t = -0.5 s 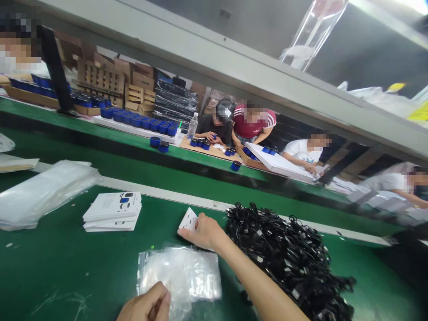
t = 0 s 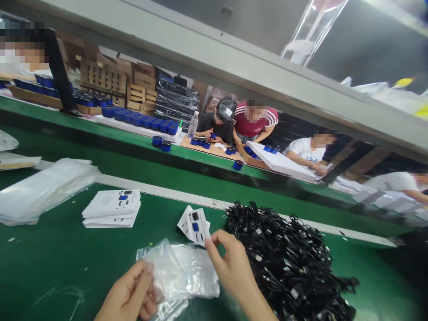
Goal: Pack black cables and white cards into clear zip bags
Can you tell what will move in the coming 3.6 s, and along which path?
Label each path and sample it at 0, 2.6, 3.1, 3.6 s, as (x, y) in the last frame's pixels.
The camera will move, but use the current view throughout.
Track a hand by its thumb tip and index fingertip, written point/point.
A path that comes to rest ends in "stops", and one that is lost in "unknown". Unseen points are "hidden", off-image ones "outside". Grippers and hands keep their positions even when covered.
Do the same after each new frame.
white printed card: (199, 226) (186, 302) hidden hidden
clear zip bag: hidden (183, 283) (176, 287) (169, 290)
right hand: (208, 242)/(207, 255) (194, 306)/(193, 299) (229, 238)/(235, 234) (234, 243)/(238, 239)

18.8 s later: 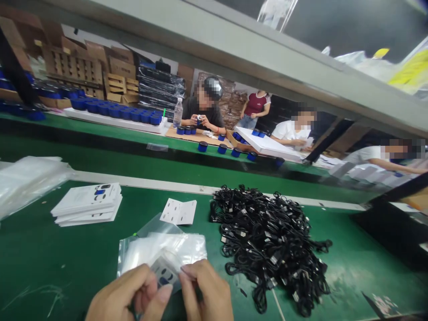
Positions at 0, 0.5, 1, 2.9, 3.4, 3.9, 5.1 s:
clear zip bag: (166, 271) (164, 273) (162, 275) hidden hidden (137, 265) (168, 248)
white printed card: (166, 274) hidden hidden hidden hidden (136, 263) (165, 248)
coiled black cable: hidden hidden (208, 212) (164, 144) (199, 207) (196, 262) (192, 262)
clear zip bag: (157, 147) (157, 147) (157, 147) (148, 150) (170, 208) (164, 256) hidden
right hand: (185, 275)/(178, 280) (211, 236)/(208, 232) (210, 220)/(207, 220) (155, 150)/(158, 149) (195, 216)/(194, 219) (206, 265)/(182, 261) (189, 262)/(186, 259)

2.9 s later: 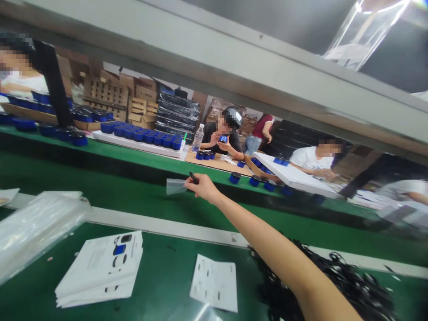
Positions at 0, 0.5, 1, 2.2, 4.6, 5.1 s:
coiled black cable: (194, 178) (249, 285) outside outside hidden hidden
clear zip bag: (177, 186) (231, 315) outside hidden hidden hidden
right hand: (184, 186)/(186, 183) (245, 303)/(246, 310) outside outside unknown

